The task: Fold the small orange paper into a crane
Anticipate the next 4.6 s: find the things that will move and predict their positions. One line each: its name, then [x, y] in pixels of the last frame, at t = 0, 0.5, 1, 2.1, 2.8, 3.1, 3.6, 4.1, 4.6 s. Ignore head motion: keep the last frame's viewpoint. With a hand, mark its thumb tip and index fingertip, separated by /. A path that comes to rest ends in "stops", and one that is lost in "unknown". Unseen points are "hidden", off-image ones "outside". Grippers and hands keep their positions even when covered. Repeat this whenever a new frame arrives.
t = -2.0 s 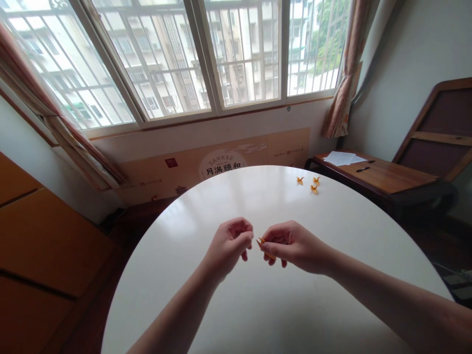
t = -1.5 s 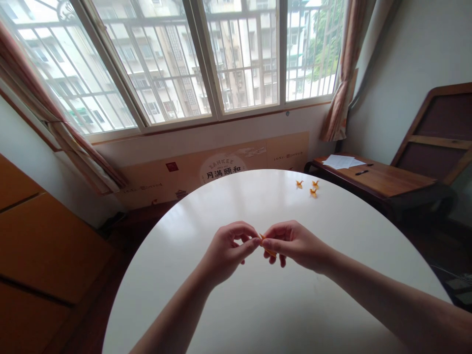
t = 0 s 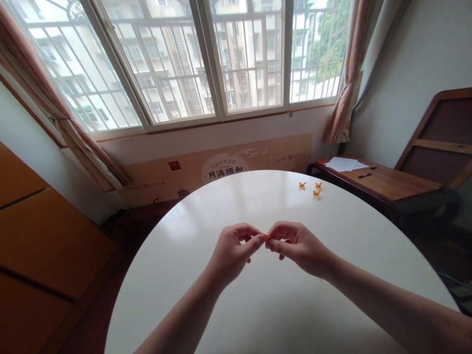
right hand: [264, 247]/[267, 247] [269, 236]/[270, 246] [268, 242]/[272, 254] [267, 239]/[272, 251] [265, 238]/[268, 248] [264, 239]/[266, 246] [265, 235]/[268, 247] [264, 237]/[265, 246] [269, 234]/[270, 248]

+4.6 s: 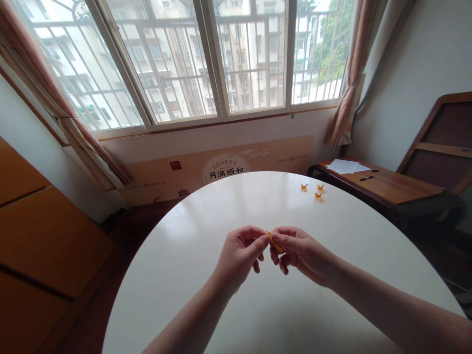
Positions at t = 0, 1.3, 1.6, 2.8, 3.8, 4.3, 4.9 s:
small orange paper crane: [274, 243] [272, 244] [272, 244] [270, 240] [272, 238] [275, 237] [274, 231]
left hand: [274, 236]/[270, 242] [263, 244]/[270, 244] [264, 243]/[269, 246] [265, 240]/[267, 247] [263, 247]/[270, 249] [267, 250]/[274, 249] [264, 234]/[268, 235]
right hand: [271, 237]/[272, 250] [270, 239]/[272, 253] [270, 239]/[273, 254] [268, 241]/[269, 250] [271, 244]/[268, 246] [274, 244]/[273, 247] [274, 232]/[272, 236]

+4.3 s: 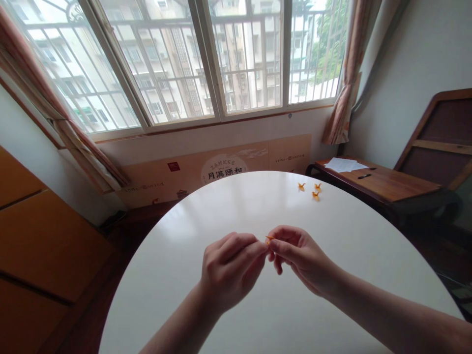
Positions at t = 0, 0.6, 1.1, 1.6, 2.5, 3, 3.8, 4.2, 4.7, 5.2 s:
left hand: [262, 252]/[268, 251] [259, 235]/[263, 237] [267, 237]/[267, 242] [259, 234]/[260, 240] [262, 235]/[262, 240] [265, 238]/[262, 246] [255, 244]/[258, 249] [257, 250]/[259, 256] [256, 249]/[263, 253] [262, 252]/[269, 254]
right hand: [268, 246]/[267, 248] [268, 233]/[267, 237] [264, 241]/[271, 238] [268, 226]/[261, 255] [264, 240]/[267, 251] [263, 245]/[268, 256] [261, 248]/[264, 254] [262, 251]/[263, 255] [263, 248]/[262, 251] [266, 243]/[267, 249]

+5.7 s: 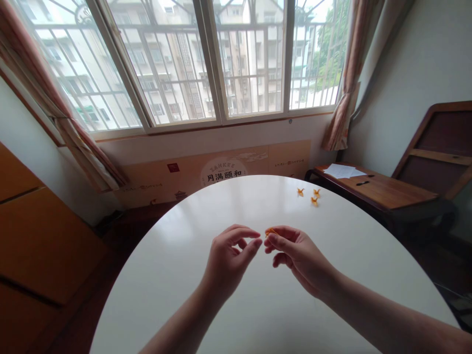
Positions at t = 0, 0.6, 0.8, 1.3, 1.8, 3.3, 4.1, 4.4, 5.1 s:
small orange paper crane: [270, 234] [266, 246] [264, 248] [266, 251] [263, 252] [263, 238] [265, 248] [266, 247] [264, 244]
left hand: [261, 240]/[261, 240] [261, 244]/[259, 248] [258, 244]/[258, 249] [262, 246]/[262, 250] [255, 247]/[260, 252] [267, 239]/[265, 244] [267, 248]/[264, 259] [264, 247]/[262, 259] [263, 244]/[262, 256]
right hand: [268, 237]/[266, 238] [265, 238]/[262, 249] [265, 237]/[261, 242] [263, 248]/[264, 249] [264, 248]/[265, 250] [272, 243]/[272, 248] [267, 244]/[272, 254] [268, 244]/[274, 253] [268, 239]/[273, 250]

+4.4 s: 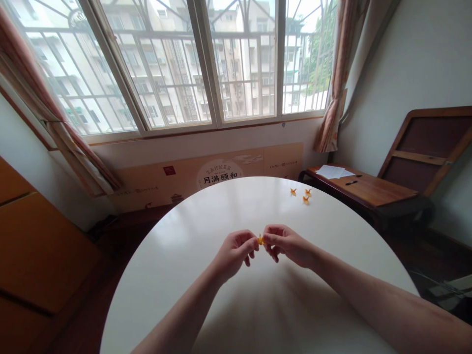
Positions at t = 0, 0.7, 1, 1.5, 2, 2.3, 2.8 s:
small orange paper crane: [261, 240] [260, 237] [257, 230] [256, 234] [266, 217] [307, 191] [324, 194]
left hand: [259, 240]/[258, 251] [259, 237]/[258, 248] [255, 233]/[255, 242] [258, 237]/[257, 246] [245, 229]/[248, 238] [250, 232]/[252, 241] [248, 228]/[250, 238]
right hand: [263, 237]/[268, 246] [263, 233]/[267, 243] [265, 225]/[263, 230] [260, 236]/[260, 238] [271, 215]/[272, 217] [310, 191]/[311, 193] [323, 191]/[326, 192]

